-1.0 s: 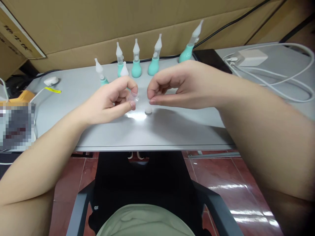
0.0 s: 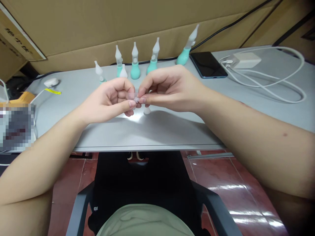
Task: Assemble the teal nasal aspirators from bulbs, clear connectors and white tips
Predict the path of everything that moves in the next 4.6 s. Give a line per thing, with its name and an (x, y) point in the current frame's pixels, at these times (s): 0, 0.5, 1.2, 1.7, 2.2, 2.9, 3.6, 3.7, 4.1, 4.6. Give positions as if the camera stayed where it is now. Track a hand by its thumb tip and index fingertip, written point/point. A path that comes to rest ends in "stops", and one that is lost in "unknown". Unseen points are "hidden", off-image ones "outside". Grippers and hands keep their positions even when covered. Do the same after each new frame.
clear connector: (135, 100) (135, 101) (135, 102) (136, 104) (136, 105) (137, 105) (135, 106) (135, 106) (135, 107) (136, 112)
small clear valve cap: (137, 100) (138, 101) (137, 102) (137, 104) (137, 105) (138, 105) (136, 105) (136, 105) (136, 107) (137, 112)
left hand: (141, 105)/(129, 103) (141, 106)/(131, 104) (141, 108)/(130, 105) (140, 110)/(130, 106) (142, 110)/(130, 107) (144, 110)/(131, 108) (144, 119)/(130, 109) (144, 118)/(130, 109) (142, 120)/(129, 110) (139, 118)/(131, 115)
right hand: (133, 106)/(141, 101) (134, 109)/(141, 101) (135, 109)/(141, 103) (134, 109)/(141, 103) (132, 108)/(140, 104) (133, 111)/(140, 106) (135, 106)/(140, 108) (136, 106)/(140, 107) (137, 106)/(140, 109) (137, 111)/(144, 113)

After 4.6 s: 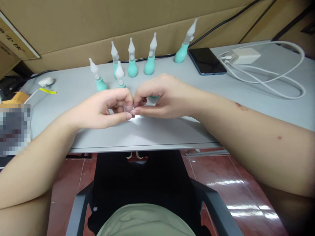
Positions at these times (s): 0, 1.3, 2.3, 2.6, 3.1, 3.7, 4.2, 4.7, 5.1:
clear connector: (131, 111) (131, 111) (131, 111) (131, 111) (131, 111) (129, 98) (131, 98) (139, 88) (145, 67)
small clear valve cap: (132, 111) (132, 111) (133, 111) (133, 111) (133, 112) (133, 101) hidden hidden hidden
left hand: (134, 118)/(127, 114) (132, 116)/(126, 113) (132, 117)/(127, 114) (131, 119)/(127, 114) (133, 117)/(127, 113) (134, 109)/(127, 90) (133, 113)/(135, 74) (129, 107)/(132, 97) (126, 108)/(127, 107)
right hand: (133, 110)/(139, 112) (133, 109)/(138, 113) (134, 110)/(138, 113) (133, 109)/(138, 113) (134, 109)/(138, 113) (128, 105)/(132, 99) (127, 103)/(131, 97) (135, 88)/(144, 80) (139, 70)/(152, 63)

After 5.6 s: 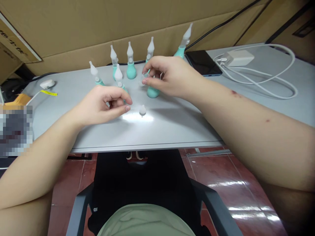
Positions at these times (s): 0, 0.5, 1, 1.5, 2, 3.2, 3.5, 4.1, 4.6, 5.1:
teal bulb: (153, 91) (141, 88) (140, 96) (126, 97) (125, 98) (122, 93) stops
clear connector: (145, 78) (138, 68) (135, 76) (141, 74) (139, 81) (137, 84) (137, 84) (135, 86) stops
left hand: (126, 109)/(128, 109) (126, 105)/(127, 103) (148, 104)/(139, 100) (129, 106)/(127, 99) (124, 100)/(126, 99) (135, 91)/(126, 101) (141, 89)/(123, 101) (141, 91)/(126, 101) (135, 91)/(124, 100) (140, 90)/(129, 100)
right hand: (140, 83)/(142, 77) (132, 73)/(141, 65) (134, 82)/(140, 75) (130, 74)/(143, 66) (125, 89)/(133, 85) (128, 88)/(128, 89) (126, 85)/(135, 88) (126, 89)/(133, 90) (125, 88)/(132, 90) (124, 86)/(134, 90)

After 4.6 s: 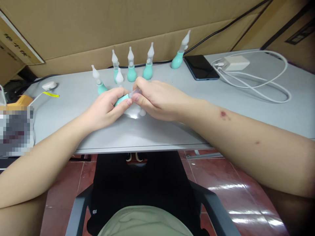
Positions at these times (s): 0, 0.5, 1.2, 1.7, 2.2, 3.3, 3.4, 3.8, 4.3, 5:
clear connector: (135, 94) (136, 93) (135, 91) (133, 91) (133, 96) (132, 96) (132, 96) (132, 96) (132, 98) (131, 99)
white tip: (142, 112) (142, 112) (142, 112) (143, 112) (143, 112) (140, 88) (140, 88) (140, 92) (141, 93) (139, 95)
left hand: (136, 98)/(125, 106) (140, 98)/(129, 106) (144, 94)/(129, 102) (139, 95)/(128, 100) (134, 100)/(127, 102) (138, 101)/(124, 103) (138, 101)/(124, 103) (138, 101)/(124, 103) (136, 102)/(126, 104) (135, 104)/(126, 105)
right hand: (126, 94)/(133, 96) (126, 94)/(135, 96) (119, 90)/(130, 91) (122, 104)/(128, 92) (145, 114)/(142, 115) (134, 100)/(139, 93) (134, 99)/(139, 92) (136, 105)/(140, 94) (135, 106)/(138, 98) (133, 106)/(138, 98)

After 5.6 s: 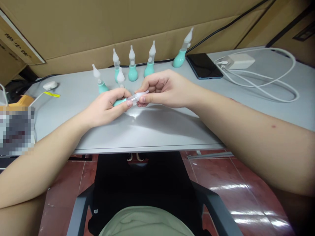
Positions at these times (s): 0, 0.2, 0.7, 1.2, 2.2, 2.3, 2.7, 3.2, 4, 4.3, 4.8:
teal bulb: (120, 102) (119, 101) (122, 103) (120, 99) (120, 98) (122, 98) (148, 81) (150, 85) (150, 73) stops
clear connector: (132, 100) (132, 98) (134, 101) (132, 94) (132, 92) (134, 93) (159, 65) (152, 75) (150, 70) stops
white tip: (141, 96) (140, 94) (142, 98) (140, 91) (142, 87) (143, 90) (170, 56) (154, 67) (151, 63) stops
left hand: (139, 105)/(127, 106) (141, 104)/(128, 105) (139, 104)/(130, 106) (140, 101)/(130, 99) (136, 97)/(132, 97) (137, 96)/(133, 96) (137, 114)/(135, 103) (134, 120)/(132, 120) (103, 65)/(87, 61) (106, 80)/(98, 70) (106, 85)/(102, 81)
right hand: (133, 108)/(138, 99) (132, 106)/(138, 99) (133, 109)/(141, 102) (133, 100)/(134, 92) (131, 100)/(137, 92) (133, 104)/(133, 93) (147, 76)/(154, 69) (149, 81)/(152, 77) (155, 55)/(169, 40) (152, 73)/(152, 76) (130, 96)/(117, 84)

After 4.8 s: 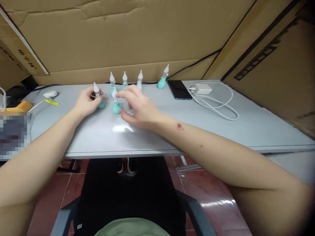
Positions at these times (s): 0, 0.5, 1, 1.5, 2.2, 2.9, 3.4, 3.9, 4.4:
teal nasal aspirator with white tip: (98, 96) (101, 96) (107, 97) (108, 96) (108, 96) (104, 99) (106, 100) (108, 100) (105, 97)
teal nasal aspirator with white tip: (116, 101) (115, 102) (119, 100) (120, 95) stops
left hand: (103, 97)/(100, 94) (107, 97)/(104, 98) (112, 101)/(109, 97) (111, 105)/(113, 97) (109, 105)/(112, 95) (111, 105)/(104, 98) (115, 105)/(106, 100) (113, 103)/(107, 100) (112, 103)/(107, 101)
right hand: (123, 108)/(113, 98) (116, 105)/(103, 89) (125, 101)/(111, 89) (124, 111)/(111, 95) (122, 113)/(112, 99) (121, 114)/(110, 101) (119, 115)/(110, 100) unknown

